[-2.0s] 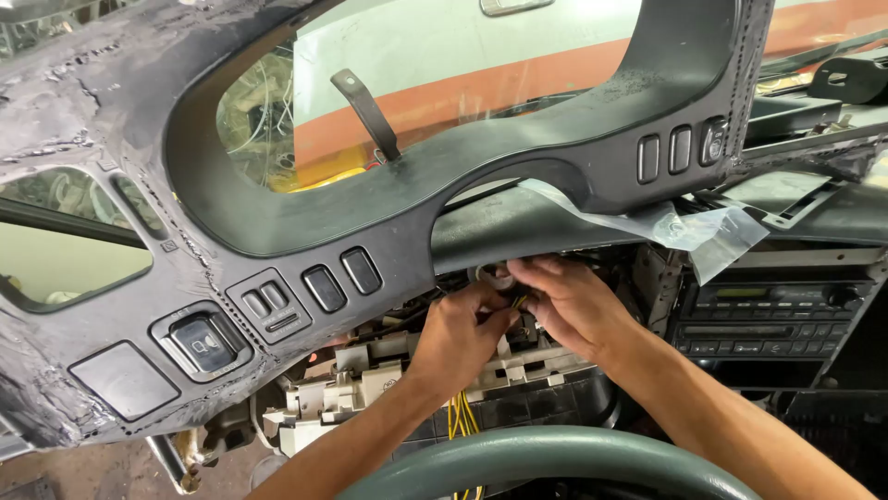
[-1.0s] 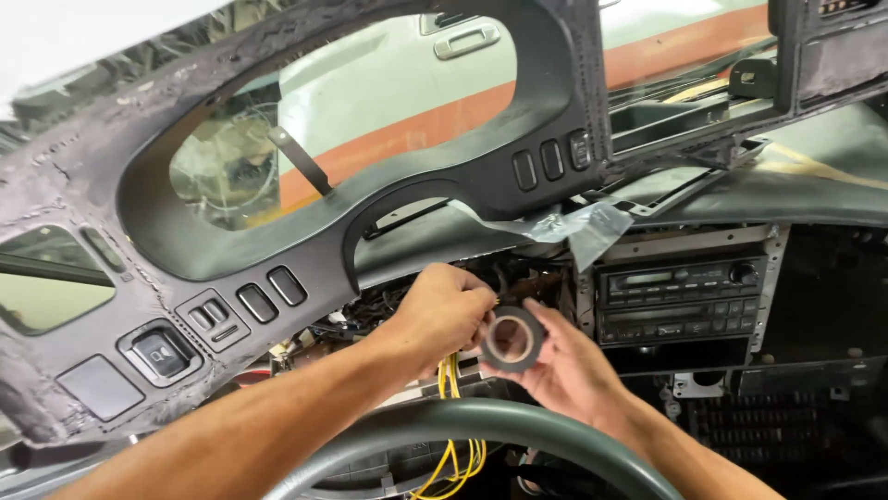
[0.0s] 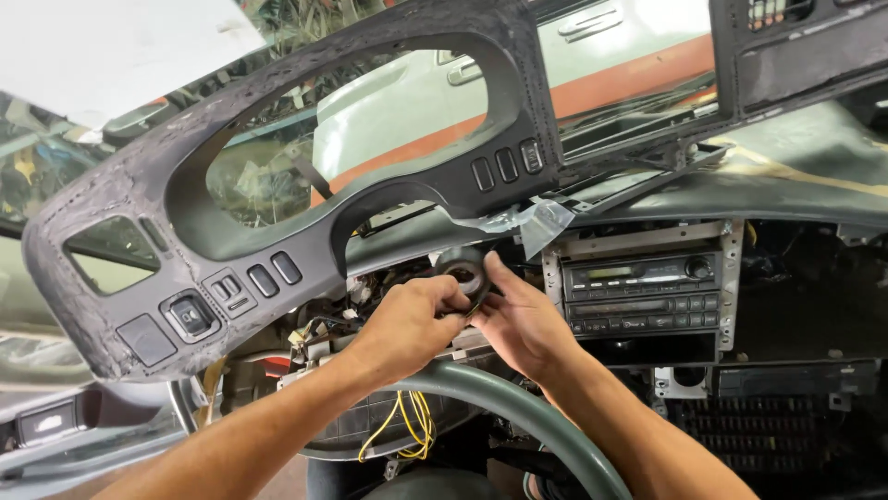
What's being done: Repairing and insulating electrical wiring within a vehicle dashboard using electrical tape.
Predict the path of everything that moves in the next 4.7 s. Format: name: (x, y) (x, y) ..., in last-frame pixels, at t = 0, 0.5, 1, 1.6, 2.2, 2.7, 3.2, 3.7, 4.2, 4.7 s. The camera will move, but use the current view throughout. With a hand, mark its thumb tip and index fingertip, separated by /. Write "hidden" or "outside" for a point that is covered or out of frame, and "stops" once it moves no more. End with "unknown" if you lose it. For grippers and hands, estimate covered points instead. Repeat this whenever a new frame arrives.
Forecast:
black electrical tape roll: (462, 279) (480, 313) (428, 262) (440, 268) (438, 269) (445, 263) (454, 252) (453, 255) (450, 253) (464, 256)
bundle of yellow wires: (411, 414) (417, 413) (427, 407) (410, 409) (426, 396) (429, 399) (432, 353) (423, 406) (418, 405) (414, 404)
left hand: (462, 319)/(463, 307) (431, 286)/(437, 282) (442, 297)/(453, 288) (442, 316)/(443, 307) (437, 318)/(448, 317) (450, 290)/(450, 294) (460, 297)/(463, 291) (450, 302)/(456, 292) (454, 294)/(453, 298) (452, 299)/(450, 302)
right hand: (499, 257)/(467, 267) (497, 276)/(452, 305) (465, 283)/(457, 287) (477, 272)/(458, 284) (465, 286)/(454, 289) (479, 281)/(477, 286) (484, 272)/(470, 278) (480, 292)/(490, 295) (470, 286)/(466, 272) (480, 276)/(473, 275)

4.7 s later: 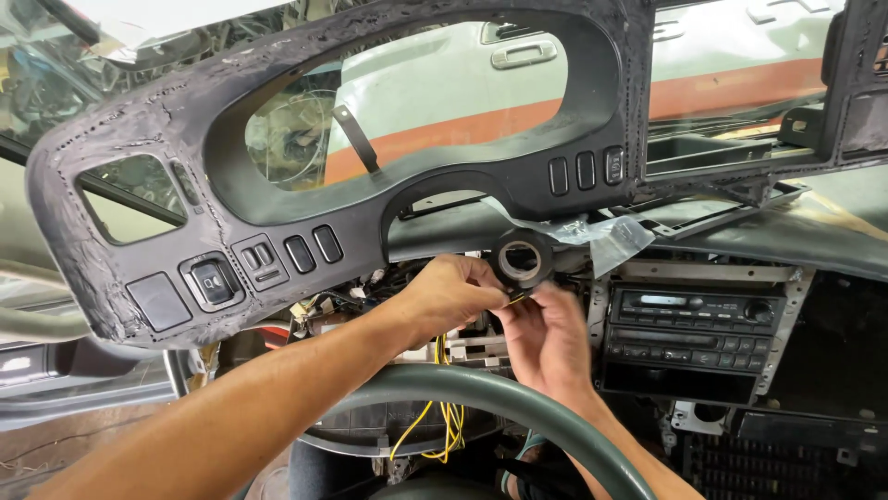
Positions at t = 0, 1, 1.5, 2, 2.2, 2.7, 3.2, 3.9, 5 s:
black electrical tape roll: (522, 258) (523, 300) (505, 320) (476, 329) (486, 311) (510, 269) (526, 305) (534, 325) (499, 320)
bundle of yellow wires: (447, 410) (446, 414) (439, 413) (443, 424) (439, 414) (452, 428) (449, 424) (452, 412) (459, 424)
left hand: (503, 303)/(498, 305) (486, 293)/(517, 275) (478, 294)/(484, 289) (483, 295)/(488, 289) (503, 309)/(497, 301) (502, 323)/(504, 313) (495, 305)/(516, 282) (502, 298)/(505, 307) (509, 304)/(516, 303)
right hand: (538, 284)/(528, 280) outside/(540, 494) (543, 300)/(501, 304) (500, 306)/(483, 303) (495, 304)/(487, 293) (545, 281)/(515, 280) (528, 297)/(507, 291) (562, 290)/(521, 284) (512, 301)/(500, 281)

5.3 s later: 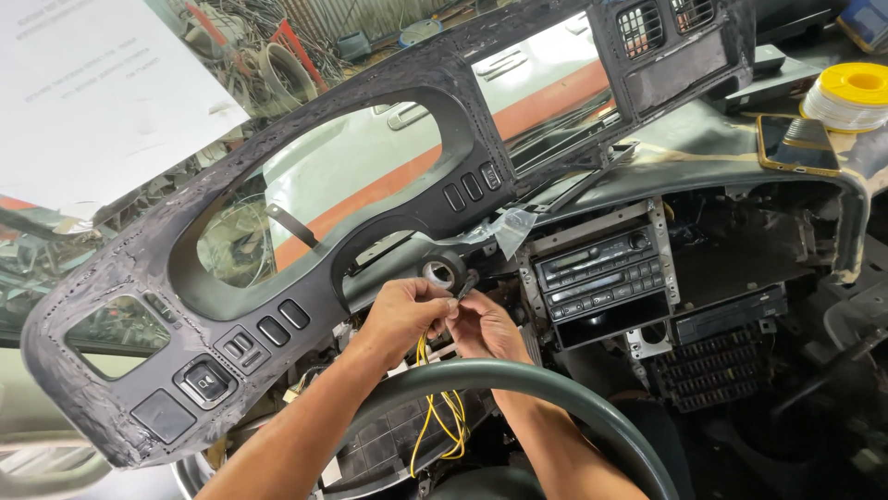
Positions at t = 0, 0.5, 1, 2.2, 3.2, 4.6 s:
black electrical tape roll: (443, 271) (471, 279) (462, 318) (456, 295) hidden (497, 293)
bundle of yellow wires: (444, 406) (440, 408) (439, 406) (434, 410) (463, 408) (505, 384)
left hand: (451, 302)/(450, 303) (443, 300)/(453, 253) (439, 297)/(456, 286) (445, 316)/(443, 286) (453, 318)/(451, 307) (471, 280)/(497, 301)
right hand: (460, 294)/(457, 292) (478, 278)/(467, 278) (475, 287)/(449, 309) (470, 297)/(460, 303) (466, 301)/(454, 309) (514, 294)/(500, 299)

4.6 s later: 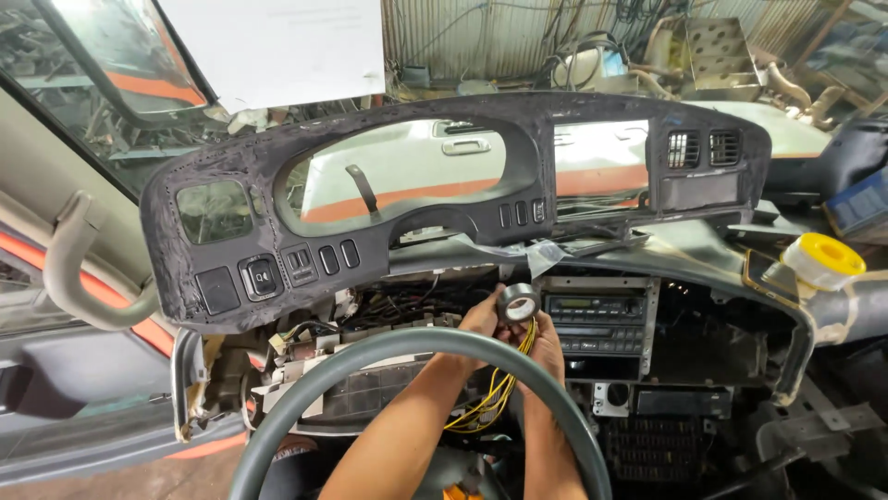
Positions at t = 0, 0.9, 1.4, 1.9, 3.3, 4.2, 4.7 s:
black electrical tape roll: (519, 304) (486, 296) (490, 297) (539, 318) (600, 352) (608, 367) (596, 363)
bundle of yellow wires: (502, 386) (503, 384) (516, 383) (537, 383) (604, 472) (631, 446) (637, 461)
left hand: (497, 287)/(515, 312) (481, 287)/(508, 299) (486, 288)/(509, 298) (532, 295)/(552, 321) (593, 331)/(583, 355) (594, 341)/(593, 352) (599, 334)/(592, 350)
right hand: (534, 309)/(521, 309) outside/(503, 453) unknown

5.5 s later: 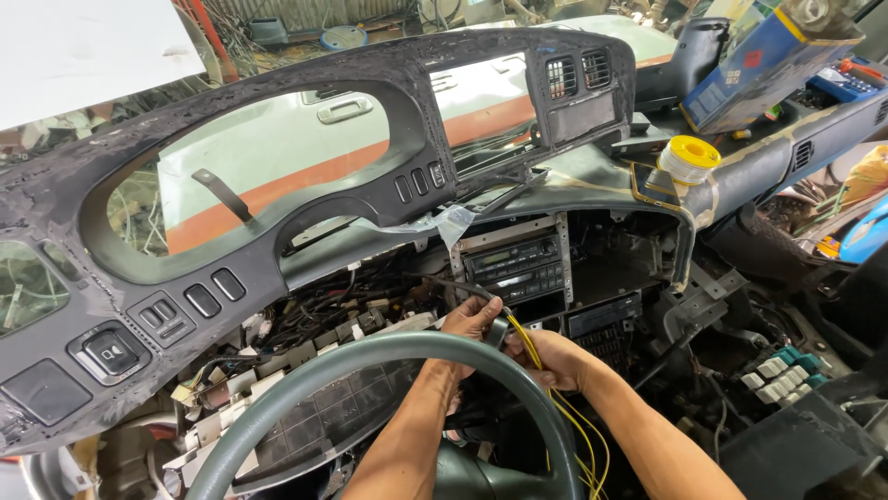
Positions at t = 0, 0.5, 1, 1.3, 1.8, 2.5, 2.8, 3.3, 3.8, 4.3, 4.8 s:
black electrical tape roll: (497, 333) (520, 311) (505, 335) (521, 327) (542, 317) (498, 306) (497, 278) (499, 322) (508, 300) (513, 321) (491, 321)
bundle of yellow wires: (561, 403) (543, 387) (562, 403) (573, 416) (559, 388) (567, 400) (544, 366) (552, 378) (549, 373) (551, 379) (590, 353)
left hand: (498, 299)/(496, 310) (500, 300)/(497, 311) (508, 300)/(509, 305) (512, 300)/(511, 314) (510, 302)/(507, 312) (491, 288)/(488, 301) (474, 280)/(475, 288) (490, 287)/(492, 287) (494, 283)/(492, 292) (503, 292)/(504, 291) (499, 285)/(504, 292)
right hand: (513, 327)/(506, 358) (525, 317)/(529, 289) (522, 323)/(511, 351) (520, 350)/(525, 297) (551, 297)/(528, 307) (501, 339)/(513, 276) (484, 295)/(493, 258) (511, 289)/(509, 330) (499, 324)/(506, 272) (523, 292)/(514, 324) (608, 364)/(588, 367)

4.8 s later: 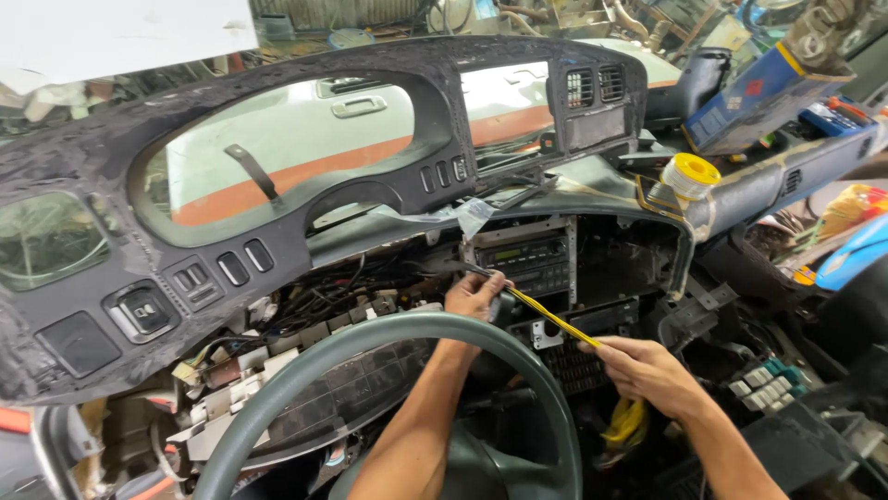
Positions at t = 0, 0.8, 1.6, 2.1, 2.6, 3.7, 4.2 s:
black electrical tape roll: (493, 308) (508, 312) (536, 286) (513, 333) (518, 309) (529, 309) (547, 292)
bundle of yellow wires: (588, 340) (566, 383) (554, 364) (561, 391) (554, 385) (594, 386) (561, 369)
left hand: (501, 274)/(505, 281) (508, 285)/(507, 293) (507, 283)/(505, 295) (511, 294)/(510, 295) (510, 286)/(501, 295) (517, 291)/(516, 296) (515, 294)/(515, 297)
right hand: (605, 350)/(585, 354) (558, 377)/(555, 375) (531, 290)/(531, 270) (518, 306)/(509, 342) (509, 334)/(518, 281) (543, 320)/(533, 312) (546, 292)/(544, 274)

